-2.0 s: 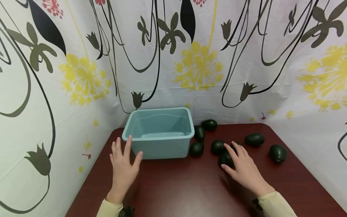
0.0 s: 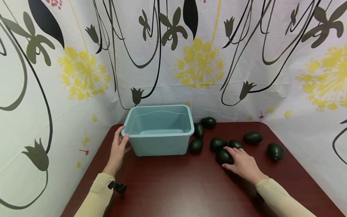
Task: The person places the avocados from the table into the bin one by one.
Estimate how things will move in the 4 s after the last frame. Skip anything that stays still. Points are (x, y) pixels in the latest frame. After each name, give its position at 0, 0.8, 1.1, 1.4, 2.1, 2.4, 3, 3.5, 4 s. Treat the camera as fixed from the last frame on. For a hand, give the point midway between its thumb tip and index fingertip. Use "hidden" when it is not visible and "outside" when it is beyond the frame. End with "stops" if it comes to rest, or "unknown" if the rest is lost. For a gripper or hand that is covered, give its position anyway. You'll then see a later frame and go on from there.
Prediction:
dark green avocado: (225, 157) (224, 157) (224, 157) (224, 156) (223, 153) (223, 153) (219, 152) (216, 150) (211, 147)
right hand: (226, 157) (226, 156) (225, 156) (225, 155) (224, 153) (223, 152) (219, 151) (216, 149) (209, 146)

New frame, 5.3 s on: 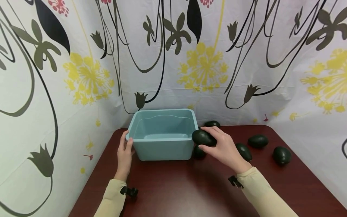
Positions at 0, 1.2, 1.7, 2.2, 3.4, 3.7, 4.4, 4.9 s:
dark green avocado: (204, 139) (194, 131) (193, 132) (190, 130) (187, 124) (186, 123) (181, 120) (176, 117)
right hand: (203, 137) (193, 130) (192, 130) (190, 129) (186, 123) (186, 122) (180, 120) (176, 117)

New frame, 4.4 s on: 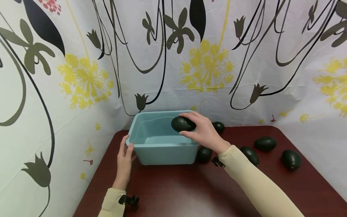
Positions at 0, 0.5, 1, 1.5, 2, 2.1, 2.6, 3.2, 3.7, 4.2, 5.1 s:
dark green avocado: (183, 124) (178, 121) (177, 118) (172, 117) (167, 117) (166, 118) (163, 120) (162, 125) (177, 142) hidden hidden
right hand: (182, 125) (178, 121) (176, 118) (172, 116) (166, 118) (165, 118) (163, 120) (162, 121) (166, 119) (174, 117) (190, 120)

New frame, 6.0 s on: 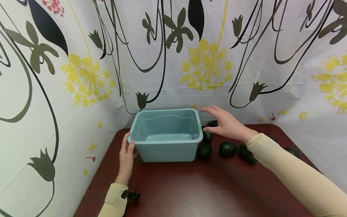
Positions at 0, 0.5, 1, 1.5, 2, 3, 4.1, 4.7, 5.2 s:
dark green avocado: (204, 152) (204, 152) (204, 152) (204, 152) (204, 151) (205, 153) (206, 156) (210, 157) (212, 156)
right hand: (204, 120) (209, 130) (208, 140) (208, 148) (207, 150) (206, 152) (207, 155) (209, 156) (211, 155)

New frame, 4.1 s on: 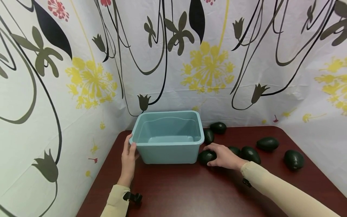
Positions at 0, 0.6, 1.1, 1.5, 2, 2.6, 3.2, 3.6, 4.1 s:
dark green avocado: (207, 158) (211, 159) (213, 157) (215, 155) (217, 153) (219, 152) (219, 148) (219, 146) (219, 144)
right hand: (208, 157) (211, 158) (213, 157) (215, 155) (216, 152) (218, 152) (218, 147) (218, 145) (218, 144)

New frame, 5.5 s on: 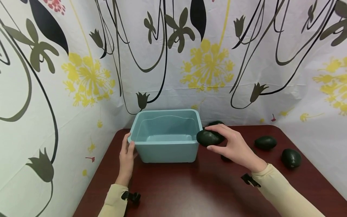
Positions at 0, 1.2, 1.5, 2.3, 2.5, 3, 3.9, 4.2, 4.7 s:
dark green avocado: (210, 138) (193, 131) (190, 126) (185, 115) (183, 112) (180, 105) (171, 95) (168, 95) (164, 102)
right hand: (209, 139) (193, 132) (190, 128) (185, 116) (183, 113) (179, 106) (170, 95) (166, 95) (163, 104)

